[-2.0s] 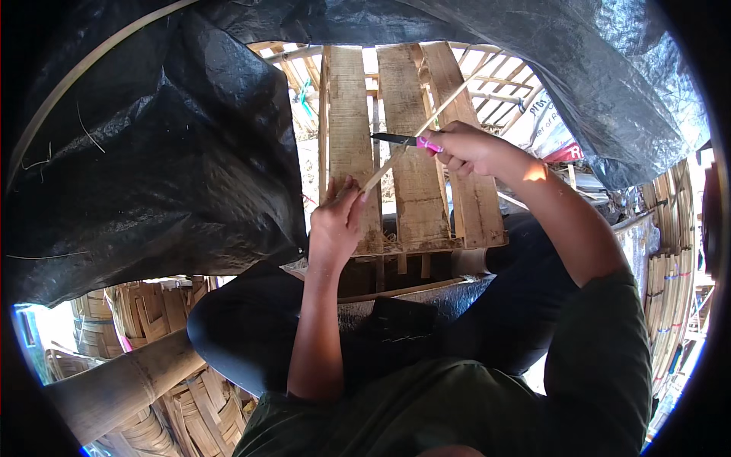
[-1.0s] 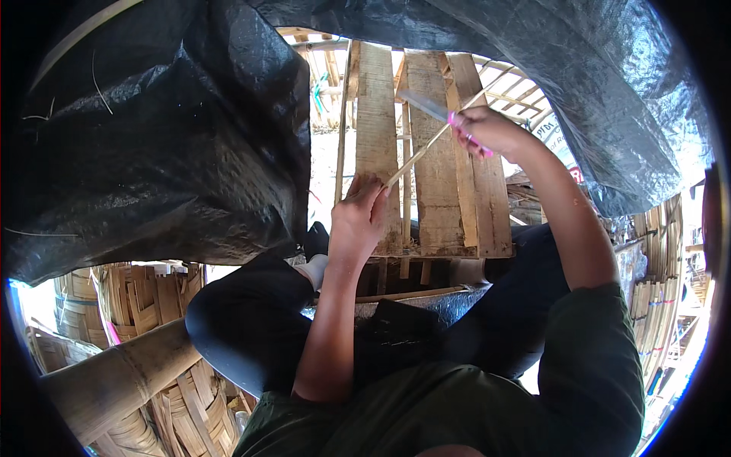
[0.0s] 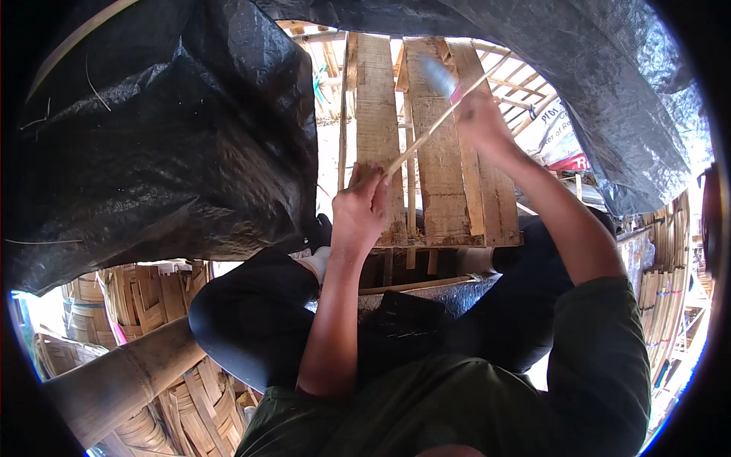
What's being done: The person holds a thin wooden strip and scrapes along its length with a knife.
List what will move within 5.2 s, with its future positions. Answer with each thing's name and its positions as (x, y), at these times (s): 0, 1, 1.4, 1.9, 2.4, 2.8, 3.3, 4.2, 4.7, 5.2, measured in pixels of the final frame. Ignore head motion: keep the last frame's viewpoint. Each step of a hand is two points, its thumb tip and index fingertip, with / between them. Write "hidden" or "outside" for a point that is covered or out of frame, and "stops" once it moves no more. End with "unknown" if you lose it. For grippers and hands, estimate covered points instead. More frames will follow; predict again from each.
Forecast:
knife with pink handle: (452, 90) (456, 127) (458, 127) (474, 102) (483, 104) (458, 118) (454, 122) (463, 131) (463, 150) (463, 135)
thin wooden strip: (436, 126) (465, 124) (469, 123) (478, 116) (479, 112) (474, 114) (465, 119) (478, 125) (495, 132) (473, 135)
left hand: (383, 179)/(381, 171) (414, 175)/(411, 167) (421, 169)/(417, 166) (423, 168)/(421, 160) (425, 164)/(423, 155) (422, 164)/(418, 157) (411, 167)/(408, 160) (425, 182)/(423, 173) (446, 186)/(444, 172) (418, 190)/(419, 181)
right hand: (463, 93)/(469, 104) (463, 129)/(468, 140) (460, 129)/(469, 135) (477, 101)/(488, 119) (481, 106)/(484, 122) (467, 118)/(471, 138) (464, 124)/(466, 137) (470, 136)/(473, 146) (474, 154)/(478, 167) (467, 140)/(470, 154)

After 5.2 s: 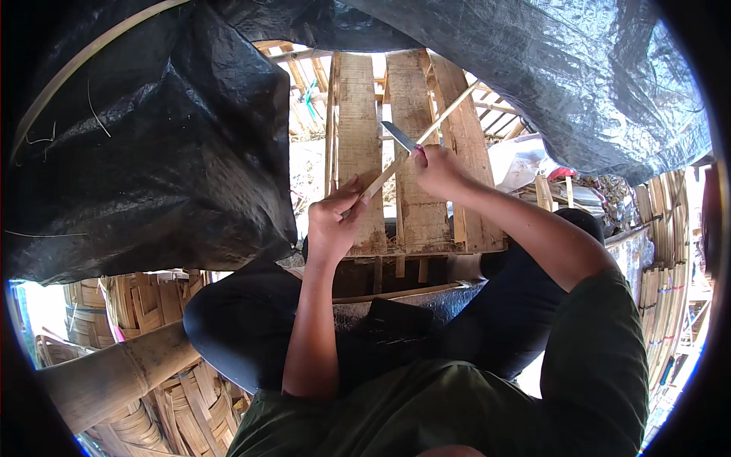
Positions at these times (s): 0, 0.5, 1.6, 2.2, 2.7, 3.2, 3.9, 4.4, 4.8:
knife with pink handle: (411, 146) (427, 144) (412, 152) (455, 156) (533, 158) (593, 384) hidden hidden hidden
thin wooden strip: (415, 146) (433, 142) (420, 150) (471, 162) (542, 221) hidden hidden hidden hidden
left hand: (364, 199)/(365, 191) (382, 190)/(385, 183) (373, 196)/(373, 190) (429, 219)/(422, 223) (470, 373)/(456, 371) unknown
right hand: (414, 151)/(420, 163) (424, 155)/(429, 176) (414, 159)/(422, 172) (457, 167)/(462, 175) (538, 192)/(548, 169) (611, 353)/(624, 356) unknown

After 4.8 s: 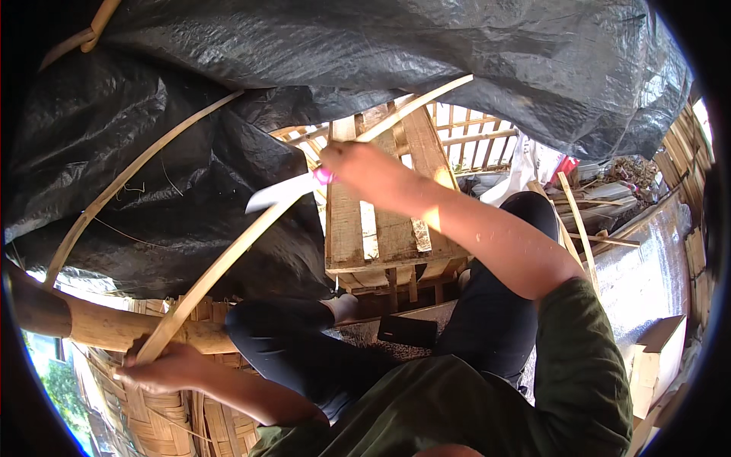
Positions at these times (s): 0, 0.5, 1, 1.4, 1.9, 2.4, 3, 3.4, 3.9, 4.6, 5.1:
knife with pink handle: (312, 181) (358, 122) (353, 125) (339, 142) (333, 161) (296, 181) (332, 141) (332, 143) (330, 135) (325, 161) (330, 144)
thin wooden strip: (306, 186) (339, 146) (336, 148) (334, 152) (330, 169) (298, 183) (307, 157) (308, 160) (308, 157) (310, 162) (310, 163)
left hand: (126, 353)/(130, 348) (190, 271)/(213, 255) (246, 241)/(260, 227) (266, 229)/(278, 219) (285, 231)/(289, 234) (279, 225)/(278, 224) (283, 199)/(281, 204) stops
right hand: (342, 174)/(334, 167) (375, 131)/(368, 125) (365, 130)/(362, 121) (350, 143)/(351, 140) (340, 167)/(341, 159) (297, 181)/(306, 185) (330, 141)/(338, 152) (332, 143)/(341, 154) (326, 141)/(336, 151) (330, 152)/(334, 164) (329, 150)/(333, 162)

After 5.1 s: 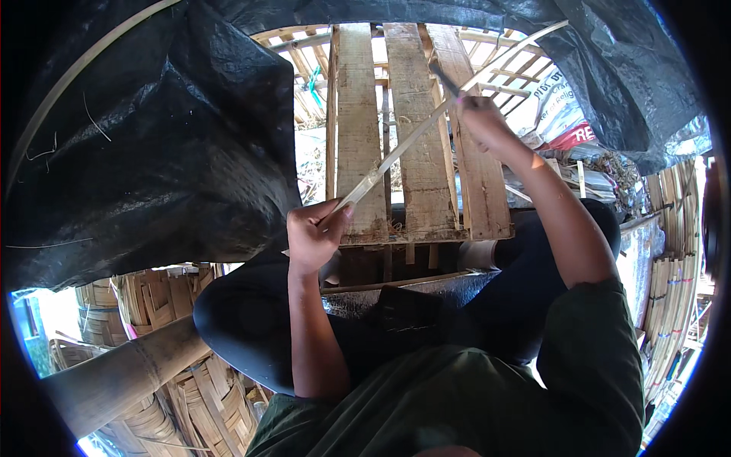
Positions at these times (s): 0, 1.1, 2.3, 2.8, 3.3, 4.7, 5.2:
knife with pink handle: (456, 91) (440, 118) (477, 165) (473, 119) (452, 125) (449, 127) (424, 160)
thin wooden strip: (424, 127) (419, 134) (499, 154) (454, 123) (441, 123) (438, 138) (450, 141)
left hand: (349, 210)/(350, 208) (342, 204)/(340, 209) (412, 233)/(404, 223) (369, 202)/(347, 206) (373, 185)/(357, 188) (372, 200)/(359, 198) (383, 203)/(374, 193)
right hand: (451, 103)/(454, 131) (441, 122)/(444, 143) (483, 166)/(486, 178) (482, 121)/(487, 136) (458, 123)/(466, 145) (436, 141)/(449, 166) (426, 160)/(439, 190)

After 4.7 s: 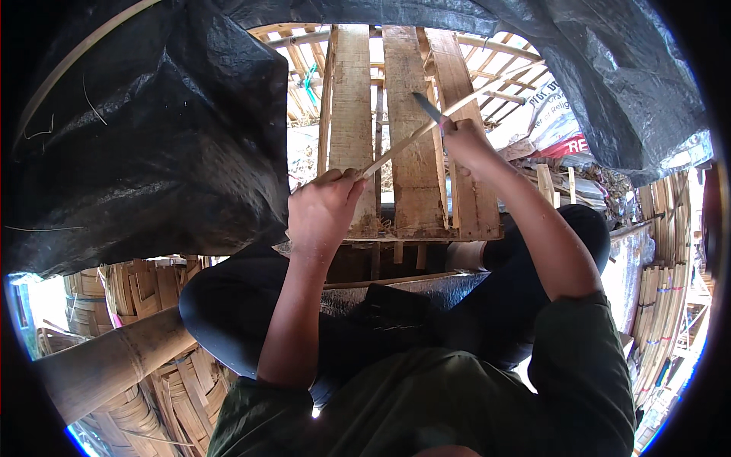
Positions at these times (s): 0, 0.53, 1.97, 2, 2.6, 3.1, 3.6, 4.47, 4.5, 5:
knife with pink handle: (440, 119) (414, 149) (423, 142) (404, 154) (419, 121) (368, 163) (455, 109) (440, 129) (431, 136) (443, 130)
thin wooden strip: (429, 126) (441, 130) (418, 139) (418, 141) (411, 117) (415, 127) (422, 118) (447, 122) (444, 124) (440, 127)
left hand: (361, 184)/(349, 182) (372, 187)/(364, 178) (324, 214)/(315, 216) (324, 214)/(316, 217) (333, 178)/(323, 186) (342, 183)/(334, 188) (335, 179)/(323, 194) (360, 179)/(349, 189) (358, 181)/(347, 190) (353, 182)/(340, 195)
right hand: (427, 131)/(440, 156) (417, 149)/(429, 180) (416, 151)/(420, 175) (401, 165)/(409, 187) (411, 133)/(419, 149) (376, 159)/(382, 169) (450, 115)/(457, 134) (442, 133)/(450, 156) (441, 133)/(448, 156) (444, 124)/(451, 148)

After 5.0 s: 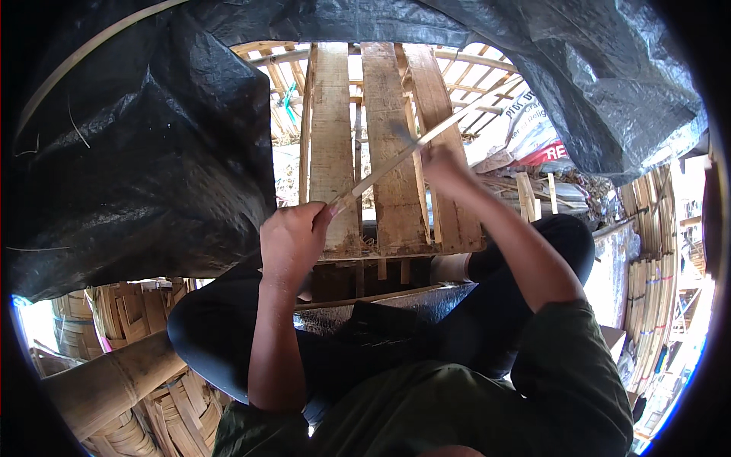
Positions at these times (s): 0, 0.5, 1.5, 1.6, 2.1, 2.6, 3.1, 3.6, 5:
knife with pink handle: (418, 147) (410, 139) (397, 160) (410, 156) (430, 127) (390, 169) (434, 119) (443, 106) (377, 184)
thin wooden strip: (413, 147) (392, 149) (371, 173) (375, 173) (379, 157) (398, 146) (416, 117) (407, 128) (401, 147)
left hand: (329, 207)/(317, 220) (312, 215)/(299, 229) (291, 239)/(279, 252) (294, 237)/(281, 251) (295, 227)/(281, 242) (310, 213)/(294, 228) (327, 186)/(313, 196) (321, 199)/(314, 199) (317, 215)/(308, 221)
right hand: (419, 141)/(427, 164) (401, 151)/(411, 178) (393, 177)/(396, 195) (404, 179)/(401, 189) (416, 153)/(412, 171) (403, 172)/(405, 191) (419, 134)/(424, 149) (427, 130)/(427, 150) (417, 148)/(418, 167)

